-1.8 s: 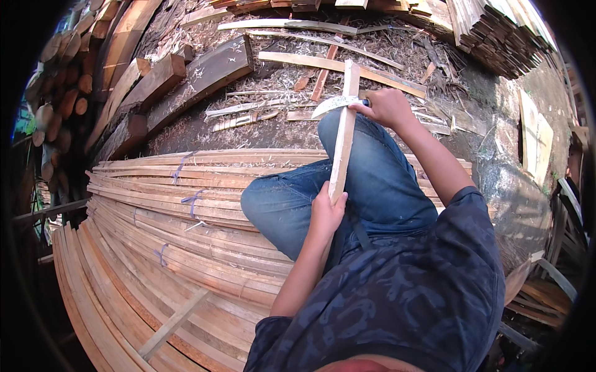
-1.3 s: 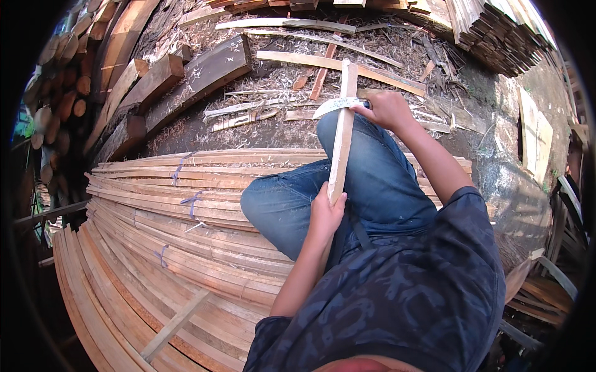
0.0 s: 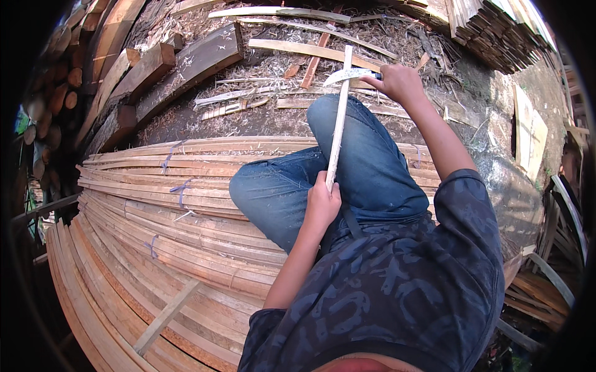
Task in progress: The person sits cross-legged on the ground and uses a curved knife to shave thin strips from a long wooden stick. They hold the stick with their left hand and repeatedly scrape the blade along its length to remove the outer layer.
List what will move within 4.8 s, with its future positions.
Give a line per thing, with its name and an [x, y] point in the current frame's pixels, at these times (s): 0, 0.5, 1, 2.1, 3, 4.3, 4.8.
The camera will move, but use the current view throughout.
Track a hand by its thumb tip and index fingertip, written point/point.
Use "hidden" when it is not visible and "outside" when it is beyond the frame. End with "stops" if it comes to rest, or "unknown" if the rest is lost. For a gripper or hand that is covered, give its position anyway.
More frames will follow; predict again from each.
long pale wooden stick: [336, 147] [340, 145] [341, 145] [327, 151] [322, 143] [325, 146] [326, 148]
curved knife: [354, 73] [388, 92] [370, 93] [333, 115] [372, 41] [380, 92] [338, 103]
left hand: [335, 183]/[331, 177] [343, 186]/[332, 177] [346, 186]/[329, 178] [338, 182]/[319, 177] [333, 179]/[315, 173] [333, 181]/[318, 175] [336, 178]/[320, 174]
right hand: [361, 77]/[390, 81] [395, 100]/[407, 120] [365, 97]/[376, 113] [356, 112]/[363, 112] [387, 56]/[392, 56] [375, 102]/[380, 110] [348, 110]/[355, 110]

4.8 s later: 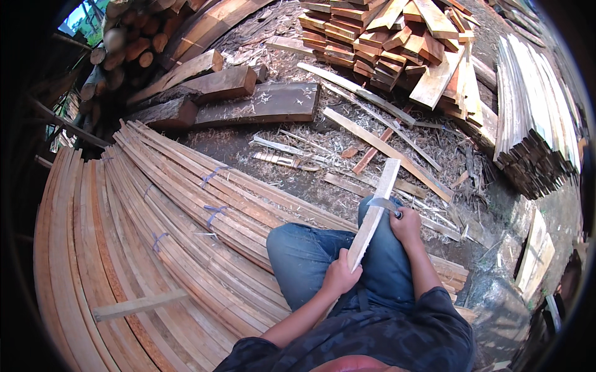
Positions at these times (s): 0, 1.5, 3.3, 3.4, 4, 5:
curved knife: [386, 204] [380, 202] [388, 195] [390, 195] [406, 169] [412, 198]
right hand: [391, 213]/[396, 214] [389, 213]/[394, 211] [415, 197]/[420, 197] [417, 196]/[421, 196] [422, 181]/[425, 180] [411, 211]/[416, 216]

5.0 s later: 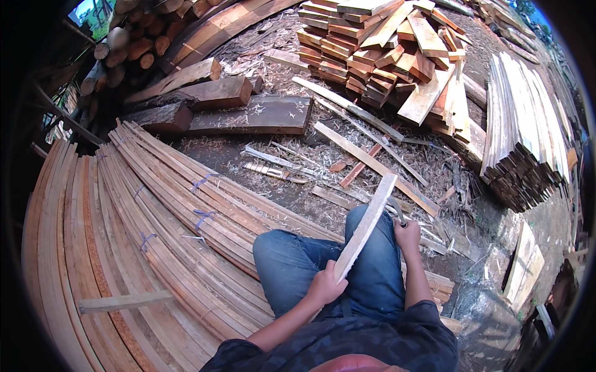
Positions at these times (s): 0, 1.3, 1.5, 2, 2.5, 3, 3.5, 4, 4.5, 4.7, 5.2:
curved knife: [397, 208] [380, 206] [409, 178] [396, 192] [421, 170] [379, 207] [390, 188] [399, 189] [403, 189] [375, 213] [363, 208]
right hand: [395, 221]/[400, 226] [394, 213]/[399, 213] [424, 195]/[428, 196] [411, 200]/[415, 201] [431, 191]/[435, 192] [401, 209]/[405, 208] [416, 200]/[419, 200] [415, 202]/[418, 201] [419, 200]/[421, 201] [400, 221]/[403, 220] [389, 213]/[393, 212]

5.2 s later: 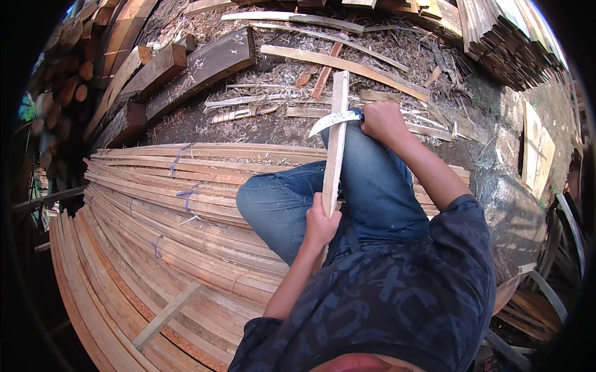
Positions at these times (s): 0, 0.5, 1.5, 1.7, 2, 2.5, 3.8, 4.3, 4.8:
curved knife: [338, 117] [396, 108] [385, 94] [383, 124] [376, 123] [372, 121] [378, 114] [355, 87] [402, 124]
left hand: [336, 209]/[327, 200] [337, 208]/[328, 199] [345, 201]/[334, 194] [340, 206]/[331, 199] [345, 201]/[330, 195] [350, 200]/[331, 194] [338, 209]/[333, 193] stops
right hand: [370, 113]/[375, 111] [391, 121]/[397, 126] [399, 108]/[407, 109] [390, 134]/[395, 136] [385, 132]/[392, 131] [385, 132]/[392, 128] [390, 126]/[395, 123] [380, 89]/[386, 86] [405, 138]/[412, 143]

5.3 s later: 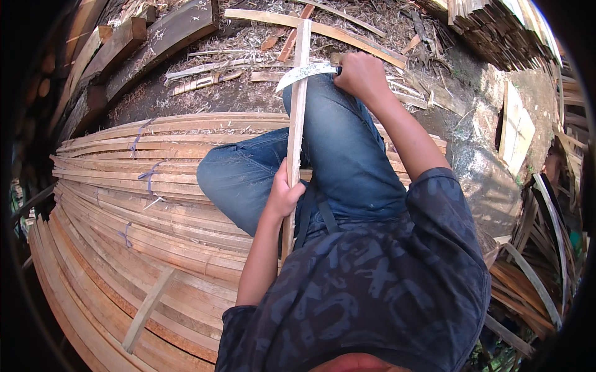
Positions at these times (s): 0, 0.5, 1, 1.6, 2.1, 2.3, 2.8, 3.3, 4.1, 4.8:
long pale wooden stick: [295, 139] [295, 138] [289, 137] [289, 142] [300, 144] [297, 143] [296, 142] [297, 140] [306, 140] [312, 142]
curved knife: [311, 70] [365, 17] [341, 69] [299, 105] [365, 26] [331, 79] [316, 40] [307, 69] [322, 67] [370, 56]
left hand: [300, 187]/[302, 162] [299, 187]/[300, 161] [296, 190]/[291, 176] [296, 188]/[292, 175] [301, 187]/[303, 165] [302, 187]/[299, 174] [303, 182]/[299, 171] [303, 180]/[303, 159] [309, 183]/[305, 168] [310, 182]/[302, 171]
right hand: [342, 73]/[349, 71] [377, 39]/[384, 39] [348, 84]/[354, 86] [333, 98]/[337, 95] [371, 50]/[379, 52] [353, 89]/[360, 87] [344, 45]/[349, 42] [341, 68]/[345, 67] [354, 67]/[361, 66] [388, 72]/[396, 76]

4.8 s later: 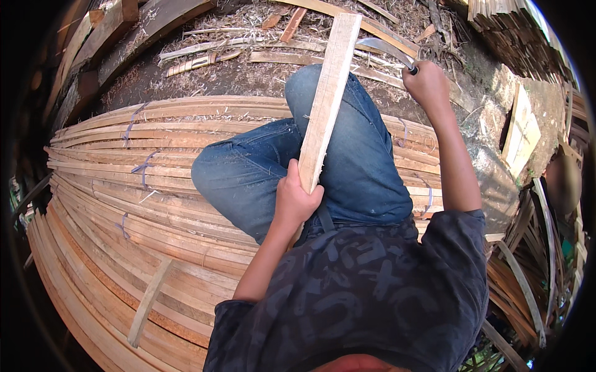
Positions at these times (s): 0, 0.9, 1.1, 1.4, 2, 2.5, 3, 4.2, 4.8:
long pale wooden stick: [317, 139] [319, 138] [318, 137] [319, 135] [318, 138] [318, 139] [317, 138] [308, 141] [305, 145]
curved knife: [388, 48] [374, 27] [349, 67] [363, 23] [443, 22] [396, 72] [367, 37] [336, 95] [325, 101]
left hand: [313, 183]/[305, 170] [319, 179]/[301, 170] [317, 181]/[300, 171] [319, 178]/[302, 167] [319, 178]/[302, 167] [319, 178]/[301, 170] [318, 176]/[300, 169] [311, 182]/[312, 156] [309, 186]/[312, 163]
right hand: [406, 70]/[414, 74] [403, 43]/[410, 41] [391, 69]/[397, 68] [395, 41]/[402, 39] [447, 49]/[453, 52] [388, 93]/[393, 101] [400, 57]/[405, 57] [361, 117]/[365, 109] [354, 116]/[362, 108]

